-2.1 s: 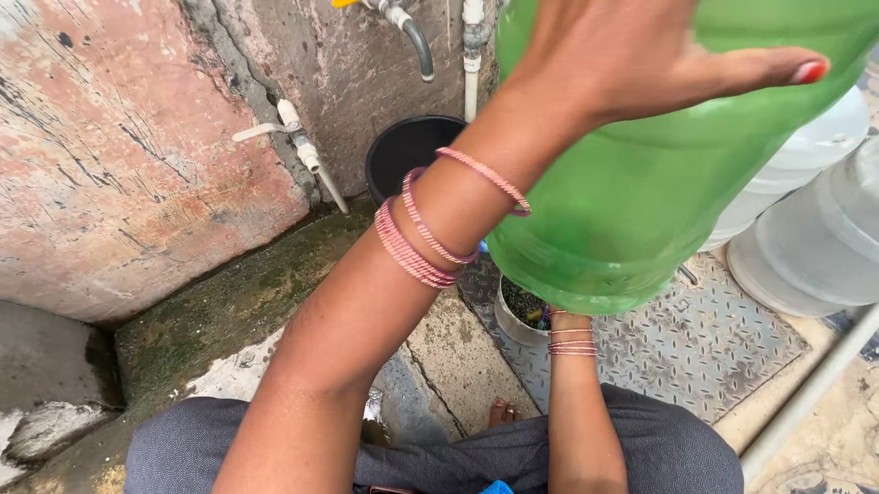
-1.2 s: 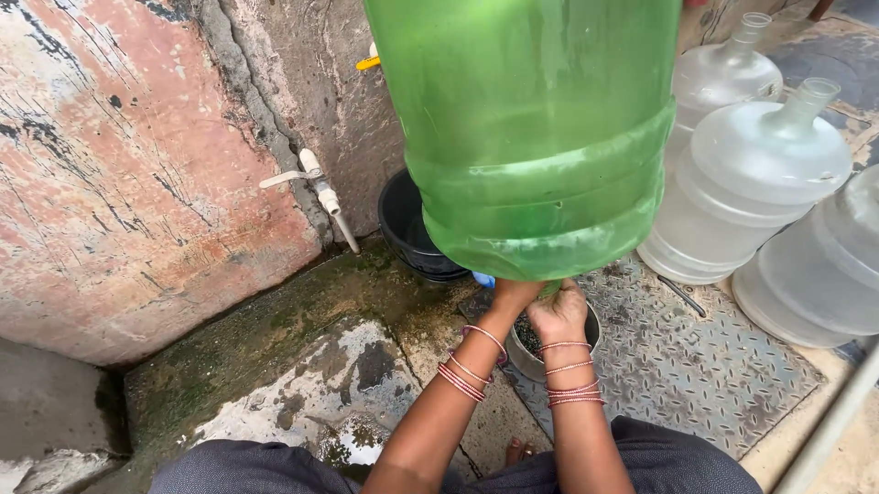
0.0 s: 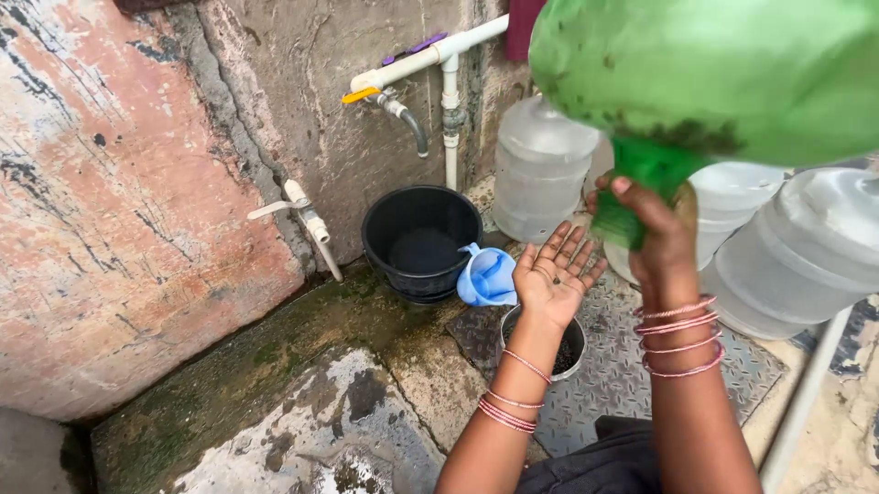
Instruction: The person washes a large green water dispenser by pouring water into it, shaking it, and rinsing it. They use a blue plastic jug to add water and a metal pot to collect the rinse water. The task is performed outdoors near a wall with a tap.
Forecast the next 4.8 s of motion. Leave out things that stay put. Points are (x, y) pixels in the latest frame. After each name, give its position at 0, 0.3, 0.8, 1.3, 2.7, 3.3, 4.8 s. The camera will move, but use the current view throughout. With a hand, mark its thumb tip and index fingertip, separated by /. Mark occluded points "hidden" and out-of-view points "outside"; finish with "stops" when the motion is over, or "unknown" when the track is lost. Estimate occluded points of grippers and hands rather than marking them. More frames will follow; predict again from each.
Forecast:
large green water bottle: (714, 62) (727, 121) (651, 170) (670, 188) (628, 117) (639, 160) (617, 153)
left hand: (531, 249)/(563, 233) (547, 247)/(563, 231) (541, 273)/(550, 267) (533, 282)/(547, 294) (552, 259)/(564, 246) (539, 268)/(548, 260) (555, 255)/(576, 246)
right hand: (602, 196)/(600, 184) (564, 260)/(574, 252) (565, 265)/(573, 256) (567, 253)/(575, 243) (566, 261)/(578, 248) (559, 260)/(567, 257) (572, 276)/(580, 265)

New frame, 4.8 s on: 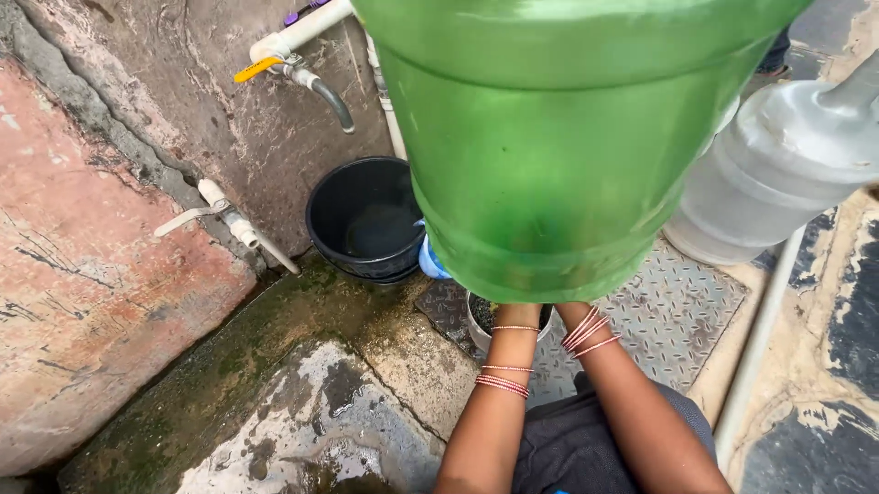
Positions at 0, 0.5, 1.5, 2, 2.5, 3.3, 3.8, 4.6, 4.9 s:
large green water bottle: (556, 123) (526, 131) (537, 75) (537, 83) (529, 74) (539, 142) (486, 153) (563, 16) (580, 103)
left hand: (506, 241)/(527, 228) (505, 258)/(515, 248) (505, 252)/(522, 239) (505, 267)/(520, 255) (499, 262)/(509, 250) (512, 265)/(517, 262) (513, 280)/(509, 279) (511, 222)/(535, 209) (491, 250)/(512, 231)
right hand: (526, 262)/(533, 248) (515, 259)/(519, 248) (517, 251)/(527, 235) (499, 259)/(512, 249) (507, 247)/(517, 234) (521, 268)/(523, 262) (510, 265)/(514, 247) (551, 139)/(555, 131) (515, 244)/(524, 218)

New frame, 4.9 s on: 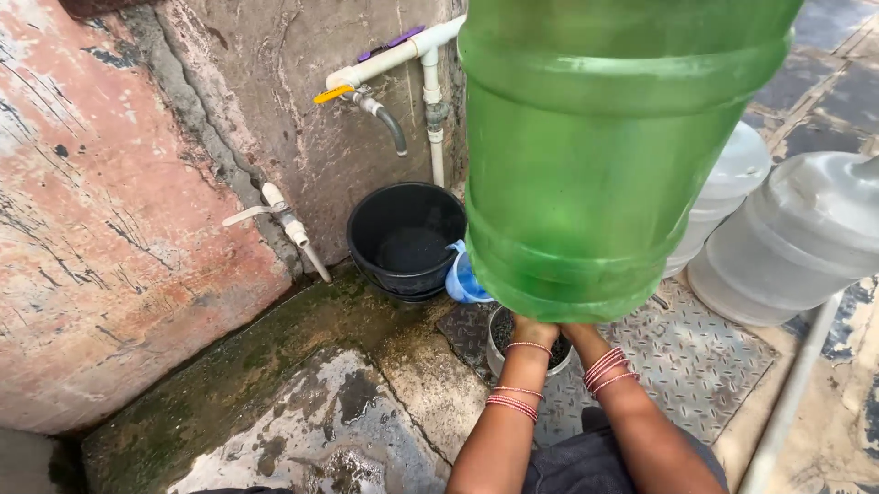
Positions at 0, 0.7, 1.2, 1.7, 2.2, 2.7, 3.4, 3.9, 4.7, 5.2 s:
large green water bottle: (604, 144) (641, 175) (606, 180) (584, 182) (387, 270) (372, 331) (328, 347) (319, 351) (318, 352) (307, 347)
blue plastic jug: (466, 277) (466, 277) (466, 277) (466, 277) (466, 277) (466, 277) (466, 277) (466, 277) (411, 219) (396, 222)
left hand: (515, 271)/(536, 256) (511, 284)/(534, 285) (536, 298)/(533, 310) (529, 352)/(519, 332) (395, 315)/(420, 303) (388, 392)/(411, 375) (314, 324)/(305, 303) (328, 357)/(307, 333) (350, 361)/(311, 331) (332, 339)/(296, 315)
right hand: (539, 268)/(548, 246) (555, 270)/(559, 264) (533, 271)/(545, 256) (544, 284)/(553, 273) (548, 315)/(547, 267) (369, 318)/(376, 279) (354, 330)/(354, 291) (451, 310)/(475, 289) (449, 214)/(441, 224) (401, 220)/(417, 218)

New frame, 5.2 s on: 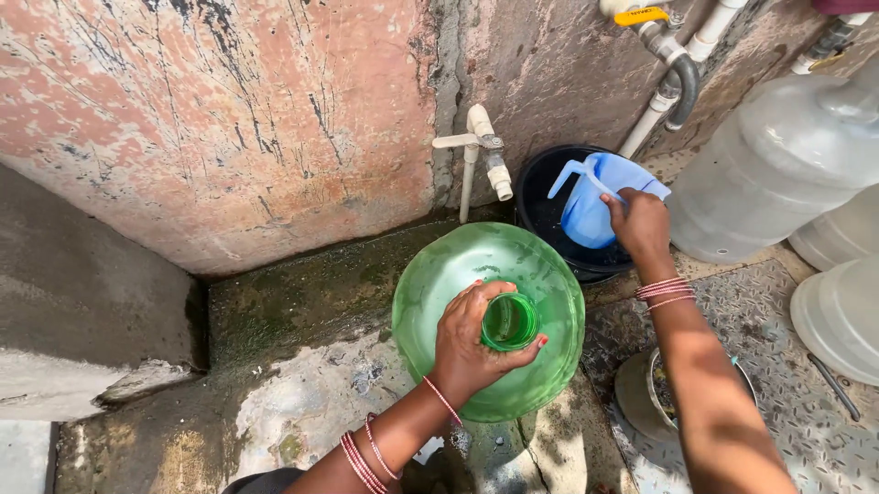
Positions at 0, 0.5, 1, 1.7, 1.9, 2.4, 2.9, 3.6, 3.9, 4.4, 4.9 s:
large green water bottle: (489, 322) (478, 322) (463, 325) (475, 321) (469, 324) (470, 321) (477, 319) (477, 319) (458, 330) (558, 273) (486, 378)
blue plastic jug: (608, 200) (650, 267) (574, 314) (587, 315) (581, 310) (576, 247) (653, 243) (573, 229) (718, 268) stops
left hand: (541, 338)/(508, 290) (538, 283)/(516, 242) (522, 282)/(503, 230) (519, 282)/(504, 233) (516, 283)/(501, 234) (513, 291)/(498, 238) (479, 338)/(457, 233) (372, 364)/(352, 298) (378, 364)/(363, 319) (320, 303)/(335, 327) (396, 320)/(353, 315)
right hand: (605, 197)/(620, 201) (680, 245)/(693, 216) (559, 295)/(597, 241) (533, 298)/(592, 245) (528, 304)/(571, 248) (539, 305)/(579, 256) (642, 237)/(664, 225) (578, 215)/(580, 199) (443, 312)/(452, 235) outside (669, 360)/(662, 366)

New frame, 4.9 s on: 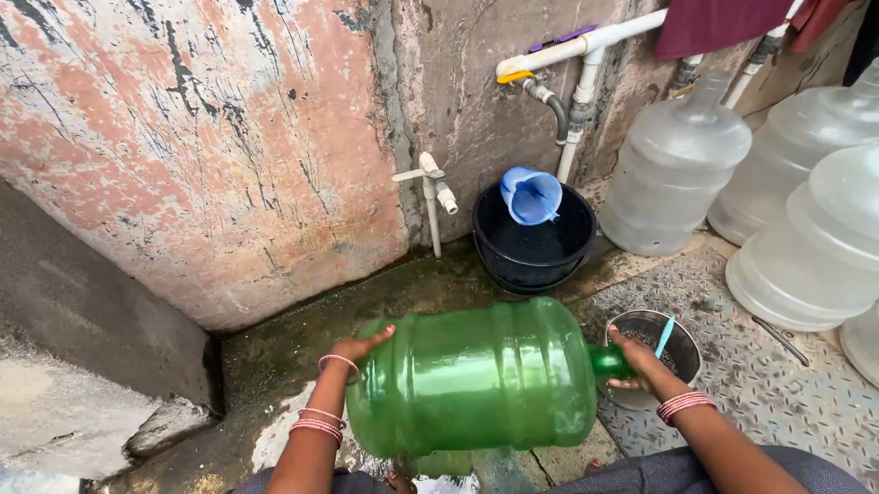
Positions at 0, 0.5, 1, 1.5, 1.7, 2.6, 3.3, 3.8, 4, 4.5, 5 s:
large green water bottle: (478, 379) (542, 259) (482, 334) (526, 273) (487, 338) (483, 293) (500, 242) (528, 332) (484, 304) (456, 295) (451, 300)
left hand: (393, 330)/(357, 339) (373, 265)/(368, 243) (377, 293)/(345, 301) (382, 287)/(353, 259) (383, 302)/(352, 313) (376, 289)/(337, 281) (355, 306)/(324, 253) (399, 338)/(410, 339) (395, 387)/(408, 365) (383, 396)/(393, 370) (351, 405)/(369, 366)
right hand: (615, 325)/(616, 335) (711, 275)/(690, 273) (649, 305)/(632, 325) (721, 258)/(701, 251) (652, 300)/(638, 323) (666, 286)/(641, 304) (707, 251)/(685, 256) (648, 212)/(670, 221) (501, 225)/(524, 193) (447, 218)/(471, 190) (554, 274)/(554, 242)

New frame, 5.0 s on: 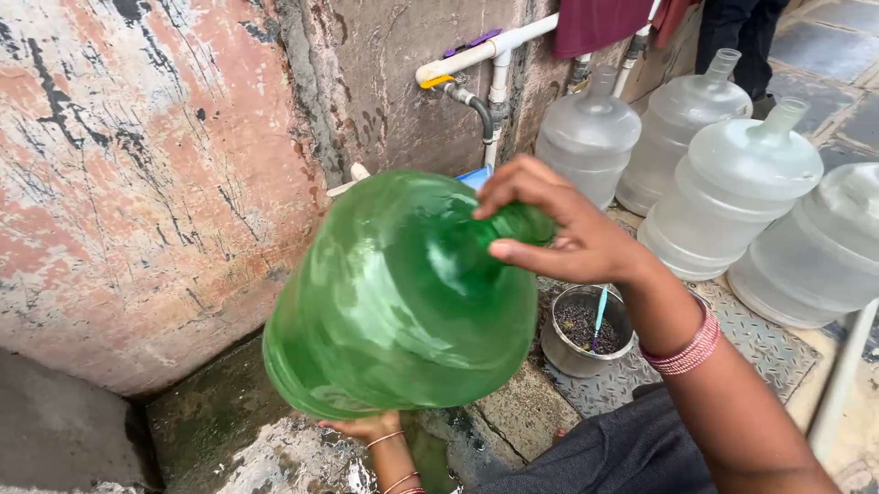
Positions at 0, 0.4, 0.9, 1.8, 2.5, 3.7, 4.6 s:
large green water bottle: (405, 299) (437, 305) (519, 128) (333, 169) (316, 188) (352, 212) (484, 101)
left hand: (319, 430)/(331, 387) (202, 406)/(258, 324) (460, 95)/outside (434, 279)/(397, 272) (421, 278)/(408, 268) (417, 292)/(408, 277) (422, 285)/(440, 265)
right hand: (504, 243)/(498, 216) (634, 314)/(614, 309) (479, 239)/(459, 233) (428, 267)/(417, 262) (426, 292)/(415, 283) (555, 258)/(535, 263) (459, 241)/(467, 215)

